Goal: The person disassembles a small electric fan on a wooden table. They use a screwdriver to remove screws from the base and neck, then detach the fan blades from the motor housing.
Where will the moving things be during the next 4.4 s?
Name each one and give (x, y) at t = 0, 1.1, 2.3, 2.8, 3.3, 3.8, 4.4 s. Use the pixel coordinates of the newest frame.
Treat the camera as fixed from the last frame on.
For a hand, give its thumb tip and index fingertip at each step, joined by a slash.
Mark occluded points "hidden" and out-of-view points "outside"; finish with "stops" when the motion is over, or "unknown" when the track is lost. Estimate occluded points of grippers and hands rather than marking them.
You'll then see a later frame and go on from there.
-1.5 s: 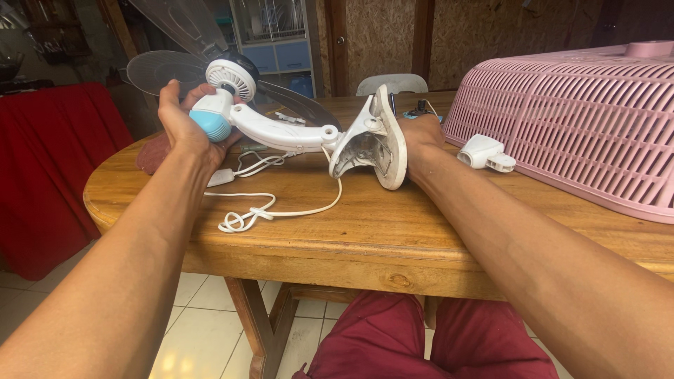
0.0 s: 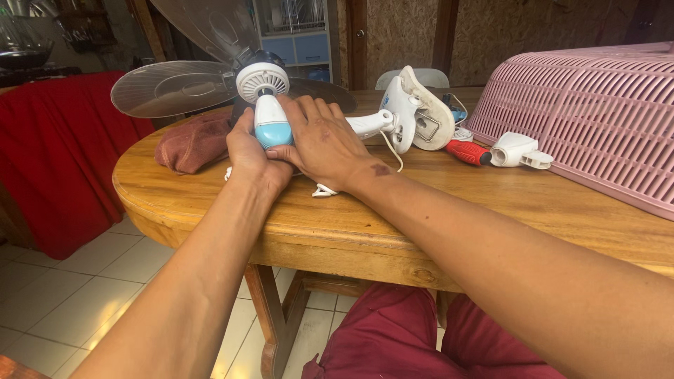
white and blue clip fan: (284, 111) (281, 119) (286, 117) (283, 112) (283, 115) (288, 122) (286, 137)
left hand: (247, 107)/(274, 99) (249, 129)/(271, 122) (269, 119)/(287, 135) (267, 123)/(265, 83) (288, 153)/(266, 95) (294, 155)/(271, 110) (301, 182)/(271, 114)
right hand: (270, 156)/(282, 97) (273, 167)/(285, 110) (277, 167)/(273, 95) (274, 161)/(276, 93) (282, 159)/(284, 105) (286, 171)/(294, 121) (293, 177)/(294, 115)

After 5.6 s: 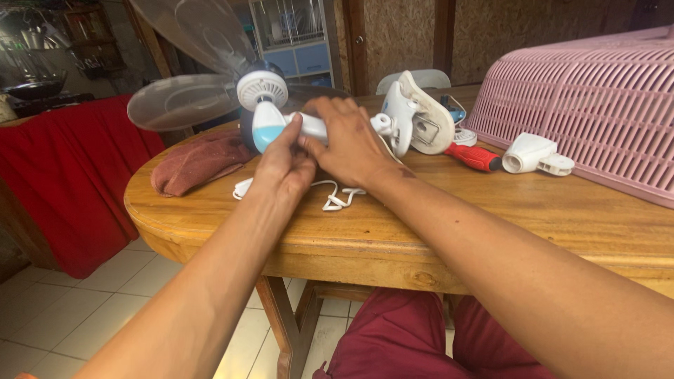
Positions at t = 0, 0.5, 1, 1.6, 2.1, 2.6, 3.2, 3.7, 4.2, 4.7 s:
red-handled screwdriver: (464, 154) (464, 154) (472, 139) (354, 106) (338, 101) (305, 115) (302, 119) (308, 118) (295, 118) (312, 128)
left hand: (296, 115)/(301, 113) (301, 114)/(297, 109) (308, 117)/(305, 115) (294, 111)/(293, 109) (294, 121)/(295, 117) (302, 127)/(292, 118) (276, 115)/(264, 111) (291, 121)/(278, 110) (297, 131)/(277, 108) (298, 134)/(277, 108)
right hand: (309, 138)/(315, 112) (432, 128)/(461, 117) (444, 132)/(466, 126) (340, 134)/(349, 115) (345, 137)/(346, 117) (340, 141)/(345, 127) (339, 138)/(344, 125) (351, 139)/(360, 122) (350, 141)/(363, 132) (347, 140)/(339, 129)

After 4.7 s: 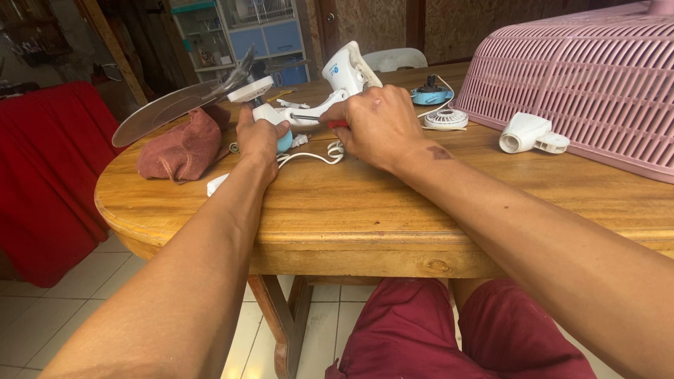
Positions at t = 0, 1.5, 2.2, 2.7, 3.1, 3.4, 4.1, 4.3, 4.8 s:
red-handled screwdriver: (333, 121) (344, 125) (345, 132) (345, 138) (346, 139) (347, 137) (343, 139) (345, 146) (339, 142)
left hand: (283, 126)/(258, 99) (291, 135)/(268, 102) (292, 135)/(275, 106) (296, 132)/(276, 106) (295, 134)/(276, 106) (294, 133)/(276, 107) (283, 105)/(271, 112) (279, 114)/(260, 118) (282, 112)/(268, 106)
right hand: (338, 130)/(329, 118) (345, 112)/(338, 123) (345, 143)/(344, 130) (350, 149)/(350, 135) (336, 146)/(337, 133) (342, 148)/(343, 130) (340, 148)/(341, 129) (337, 148)/(334, 132) (341, 153)/(336, 135)

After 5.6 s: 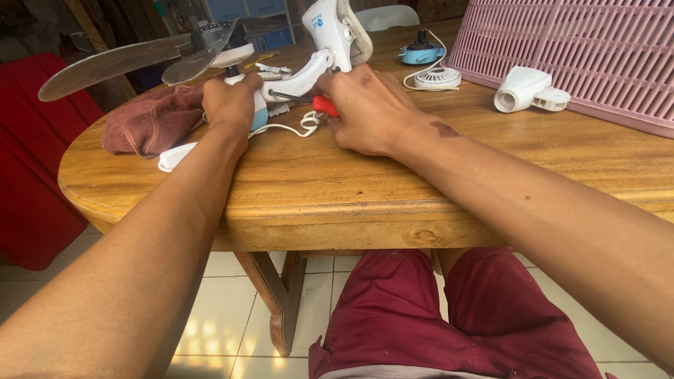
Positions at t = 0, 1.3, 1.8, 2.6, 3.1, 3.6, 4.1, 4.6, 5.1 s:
red-handled screwdriver: (322, 104) (326, 101) (328, 97) (338, 102) (338, 93) (334, 86) (335, 84) (334, 83) (336, 93)
right hand: (342, 118)/(331, 101) (317, 108)/(320, 93) (317, 97)/(310, 93) (342, 101)/(344, 104) (335, 96)/(350, 87) (340, 93)/(349, 74) (341, 96)/(352, 71) (344, 96)/(349, 66) (338, 101)/(361, 87)

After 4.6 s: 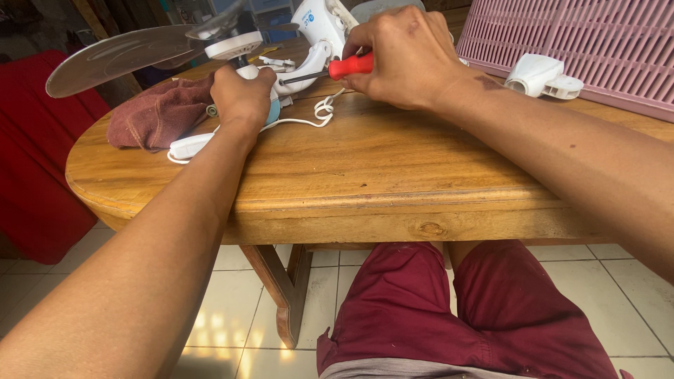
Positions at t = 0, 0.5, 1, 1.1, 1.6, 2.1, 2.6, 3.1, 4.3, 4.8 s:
red-handled screwdriver: (339, 69) (341, 81) (341, 74) (342, 76) (340, 74) (341, 75) (340, 71) (343, 69) (344, 91) (342, 85)
right hand: (349, 83)/(354, 51) (343, 89)/(367, 74) (347, 83)/(365, 60) (344, 93)/(356, 56) (347, 94)/(353, 56) (357, 88)/(355, 56) (351, 89)/(352, 54) (348, 90)/(353, 54) (340, 106)/(367, 93) (344, 96)/(367, 92)

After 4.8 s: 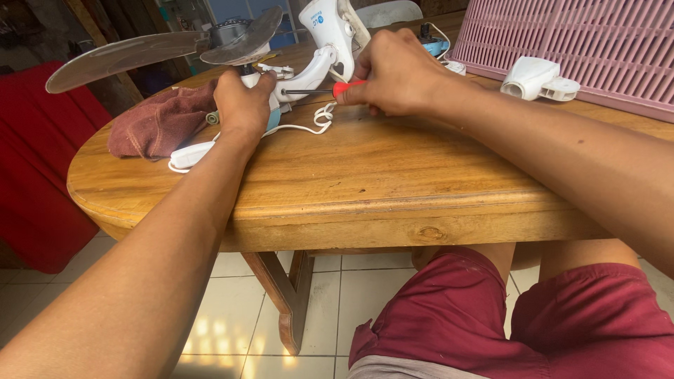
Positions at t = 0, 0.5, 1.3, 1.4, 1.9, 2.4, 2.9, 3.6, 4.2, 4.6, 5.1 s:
white and blue clip fan: (271, 84) (274, 84) (276, 71) (280, 67) (288, 54) (292, 49) (296, 51) (303, 32) (308, 37) (258, 32) (299, 70)
red-handled screwdriver: (343, 91) (348, 100) (348, 95) (366, 81) (359, 100) (380, 88) (406, 75) stops
translucent grey fan blade: (246, 40) (254, 51) (258, 94) (272, 96) (327, 115) (332, 112) (333, 115) (311, 73) (312, 65) (371, 81) (330, 122)
left hand: (273, 74)/(255, 77) (276, 73)/(262, 59) (274, 70)/(263, 62) (277, 70)/(264, 64) (287, 63)/(267, 69) (259, 57)/(298, 67) (256, 44)/(314, 41) (266, 32)/(322, 33) (280, 41)/(314, 35) (216, 33)/(252, 20) (272, 59)/(300, 56)
right hand: (345, 101)/(368, 97) (342, 85)/(350, 113) (342, 79)/(354, 118) (351, 68)/(368, 105) (330, 63)/(347, 63) (314, 84)/(314, 99) (312, 89)/(325, 109) (328, 74)/(333, 97) (329, 71)/(347, 92) (371, 70)/(379, 92) (377, 78)/(384, 84)

